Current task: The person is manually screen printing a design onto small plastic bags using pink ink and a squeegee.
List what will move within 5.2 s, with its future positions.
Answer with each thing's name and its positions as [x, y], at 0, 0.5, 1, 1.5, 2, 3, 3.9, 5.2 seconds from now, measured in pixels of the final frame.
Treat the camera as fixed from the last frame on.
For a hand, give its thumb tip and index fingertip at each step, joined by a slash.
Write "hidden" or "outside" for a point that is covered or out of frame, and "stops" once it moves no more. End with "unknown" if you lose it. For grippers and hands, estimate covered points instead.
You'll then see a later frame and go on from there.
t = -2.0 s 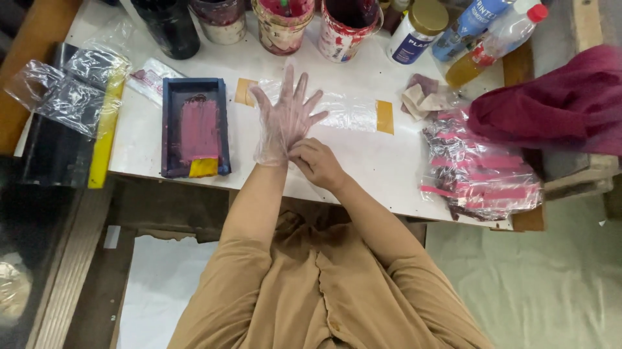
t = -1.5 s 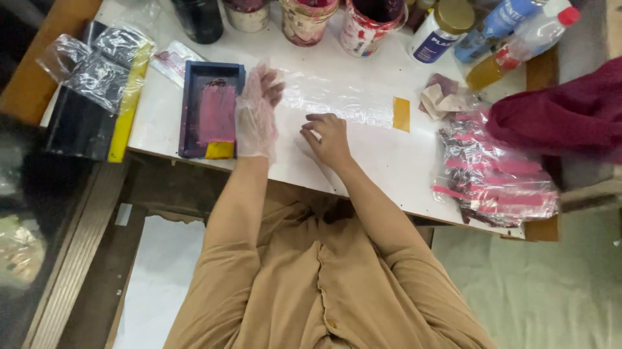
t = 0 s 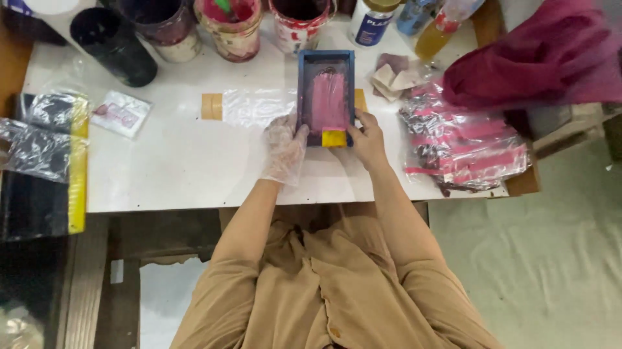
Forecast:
blue screen printing frame with pink ink: [326, 99] [312, 103] [323, 106] [327, 102] [318, 99] [319, 102] [323, 105] [338, 105]
small yellow squeegee: [333, 138] [320, 142] [334, 145] [335, 141] [328, 137] [328, 142] [332, 142] [346, 140]
left hand: [310, 127]/[300, 117] [294, 122]/[284, 119] [305, 126]/[296, 124] [306, 127]/[300, 121] [300, 122]/[292, 116] [296, 125]/[292, 123] [302, 126]/[296, 120] [313, 130]/[310, 115]
right hand: [347, 121]/[351, 105] [333, 137]/[339, 117] [348, 138]/[351, 118] [350, 135]/[354, 115] [340, 136]/[340, 134] [347, 145]/[346, 141] [350, 144]/[349, 141] [367, 143]/[364, 142]

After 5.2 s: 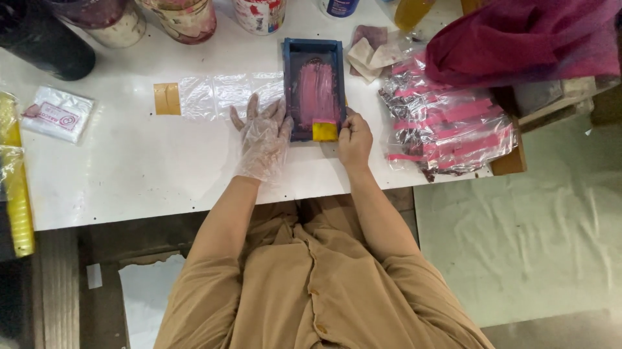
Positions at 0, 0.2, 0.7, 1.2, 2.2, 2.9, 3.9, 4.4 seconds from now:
left hand: [288, 121]/[284, 103] [288, 123]/[284, 104] [296, 126]/[281, 125] [297, 150]/[286, 132] [292, 140]/[282, 131] [291, 140]/[279, 129] [292, 139]/[280, 125] [290, 141]/[291, 72]
right hand: [348, 130]/[345, 129] [349, 130]/[345, 130] [350, 129]/[348, 128] [346, 124]/[350, 117] [351, 117]/[354, 114] [322, 144]/[323, 129] [326, 139]/[322, 131] [326, 143]/[324, 134]

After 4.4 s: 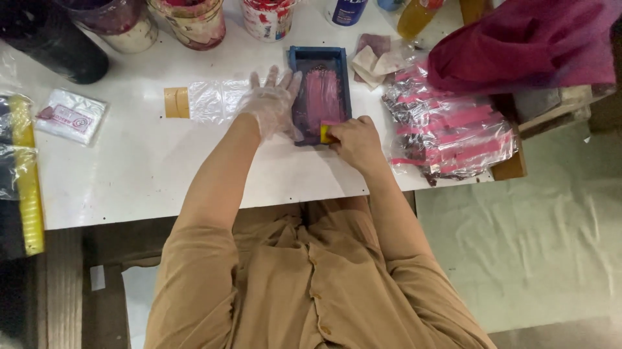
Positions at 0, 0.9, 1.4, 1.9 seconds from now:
small yellow squeegee: [331, 133] [330, 135] [331, 91] [328, 100]
right hand: [333, 145]/[331, 136] [335, 144]/[335, 144] [334, 85]/[331, 74] [331, 88]/[329, 79]

